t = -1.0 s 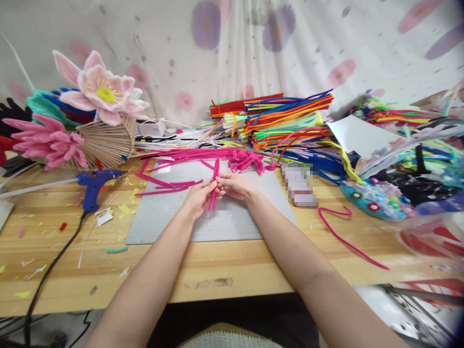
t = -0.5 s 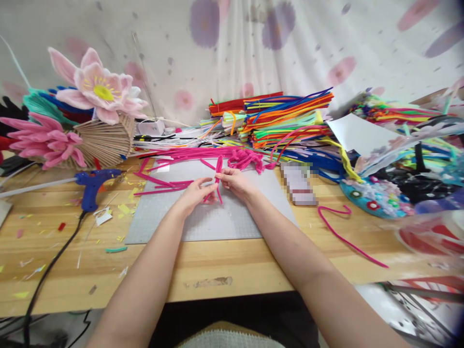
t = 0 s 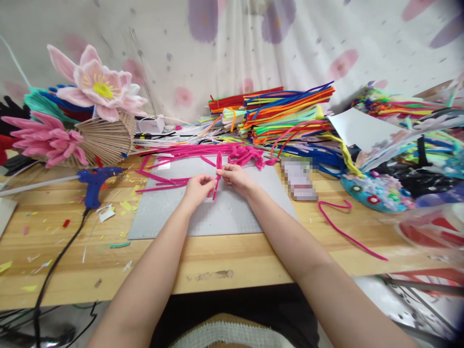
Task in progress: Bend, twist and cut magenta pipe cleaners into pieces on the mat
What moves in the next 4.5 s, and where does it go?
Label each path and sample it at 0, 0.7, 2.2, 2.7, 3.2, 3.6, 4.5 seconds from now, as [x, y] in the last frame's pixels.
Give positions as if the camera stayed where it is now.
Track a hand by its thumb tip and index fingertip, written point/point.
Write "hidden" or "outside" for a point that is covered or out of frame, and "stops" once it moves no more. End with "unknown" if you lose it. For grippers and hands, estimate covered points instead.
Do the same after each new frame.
left hand: [218, 182]/[215, 184] [216, 173]/[216, 174] [221, 181]/[218, 185] [223, 181]/[219, 180] [218, 183]/[218, 187] [213, 180]/[218, 180] [214, 177]/[214, 176]

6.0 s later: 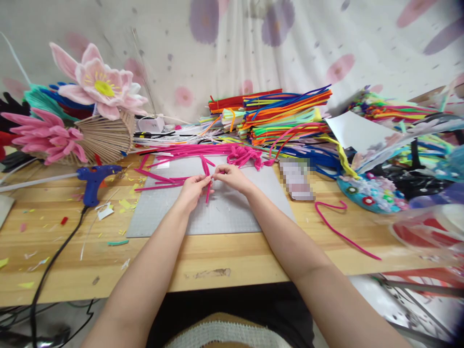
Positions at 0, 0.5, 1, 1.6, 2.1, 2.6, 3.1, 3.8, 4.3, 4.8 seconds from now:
folded magenta pipe cleaner piece: [209, 178] [212, 175] [213, 174] [215, 172] [215, 170] [216, 168] [215, 170] [216, 169] [218, 168] [218, 166]
right hand: [213, 177]/[217, 180] [210, 176]/[216, 178] [210, 176]/[218, 178] [211, 173]/[216, 176] [210, 171]/[217, 174] [211, 169]/[217, 173] [211, 171]/[218, 175] [211, 172]/[219, 175] [215, 169]/[219, 172] [213, 164]/[220, 171]

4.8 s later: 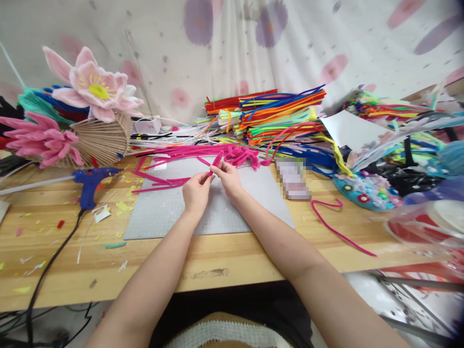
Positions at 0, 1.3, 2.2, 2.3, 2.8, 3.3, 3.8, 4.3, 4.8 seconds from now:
folded magenta pipe cleaner piece: [215, 166] [214, 172] [211, 171] [211, 171] [213, 170] [212, 171] [210, 177] [196, 177] [199, 178]
left hand: [214, 176]/[212, 173] [215, 181]/[214, 183] [213, 181]/[212, 183] [211, 181]/[212, 184] [215, 178]/[214, 180] [214, 179]/[213, 182] [205, 172]/[203, 175] [203, 172]/[197, 173] [205, 173]/[203, 178]
right hand: [210, 165]/[217, 172] [210, 174]/[217, 176] [208, 176]/[214, 179] [208, 177]/[214, 179] [210, 174]/[215, 177] [209, 177]/[215, 178] [207, 182]/[211, 182] [203, 183]/[207, 187] [202, 179]/[204, 186]

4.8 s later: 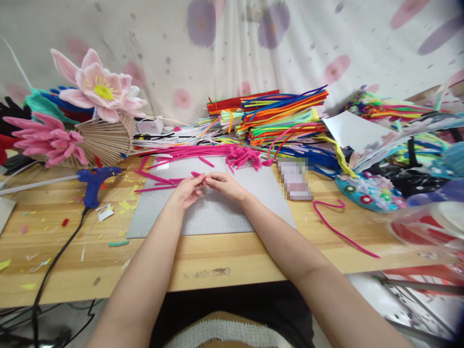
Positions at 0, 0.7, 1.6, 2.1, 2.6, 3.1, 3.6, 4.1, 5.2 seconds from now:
folded magenta pipe cleaner piece: [201, 178] [200, 173] [208, 171] [208, 172] [209, 171] [208, 170] [208, 169] [208, 167] [209, 164]
left hand: [208, 173]/[205, 178] [201, 166]/[202, 169] [212, 170]/[212, 170] [212, 169]/[212, 168] [214, 169]/[211, 169] [211, 171]/[209, 168] [211, 169]/[209, 167] [214, 161]/[211, 163] [219, 161]/[215, 165]
right hand: [204, 179]/[206, 186] [206, 178]/[206, 180] [212, 173]/[211, 177] [213, 172]/[212, 176] [214, 171]/[213, 174] [213, 171]/[213, 173] [213, 170]/[213, 173] [209, 172]/[209, 178] [214, 169]/[215, 175]

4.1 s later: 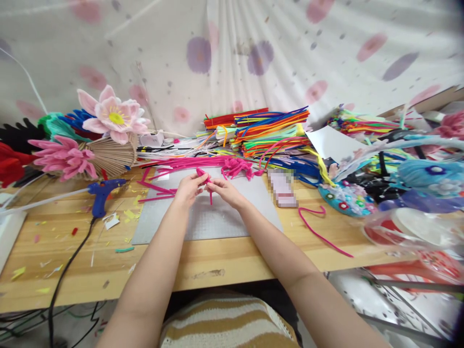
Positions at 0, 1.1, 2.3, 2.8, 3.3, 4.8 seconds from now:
folded magenta pipe cleaner piece: [206, 180] [207, 178] [211, 178] [215, 178] [213, 180] [213, 184]
left hand: [211, 174]/[209, 176] [215, 176]/[212, 178] [221, 175]/[216, 181] [227, 176]/[220, 180] [221, 174]/[216, 180] [212, 183]/[214, 180]
right hand: [207, 185]/[207, 190] [211, 182]/[212, 187] [215, 185]/[213, 190] [218, 184]/[216, 189] [214, 185]/[212, 190] [213, 185]/[212, 188]

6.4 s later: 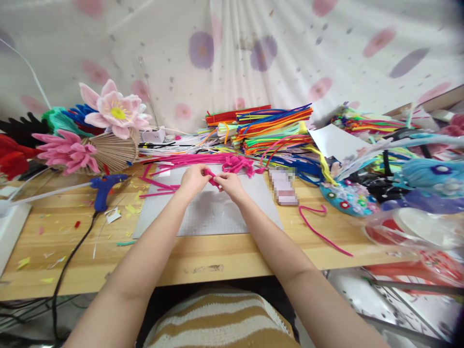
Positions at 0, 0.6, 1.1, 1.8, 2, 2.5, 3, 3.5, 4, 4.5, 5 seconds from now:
left hand: [212, 177]/[212, 175] [219, 172]/[213, 175] [220, 168]/[213, 173] [221, 171]/[214, 175] [224, 174]/[216, 178] [223, 175]/[218, 178] [211, 171]/[206, 178] [207, 173]/[204, 182] [215, 181]/[213, 188] [215, 179]/[213, 188] [213, 173]/[212, 183]
right hand: [214, 178]/[211, 182] [213, 180]/[209, 187] [210, 174]/[212, 184] [210, 180]/[210, 187] [211, 182]/[210, 188] [215, 183]/[215, 189] [217, 184]/[222, 191] [217, 171]/[225, 168] [211, 174]/[213, 180] stops

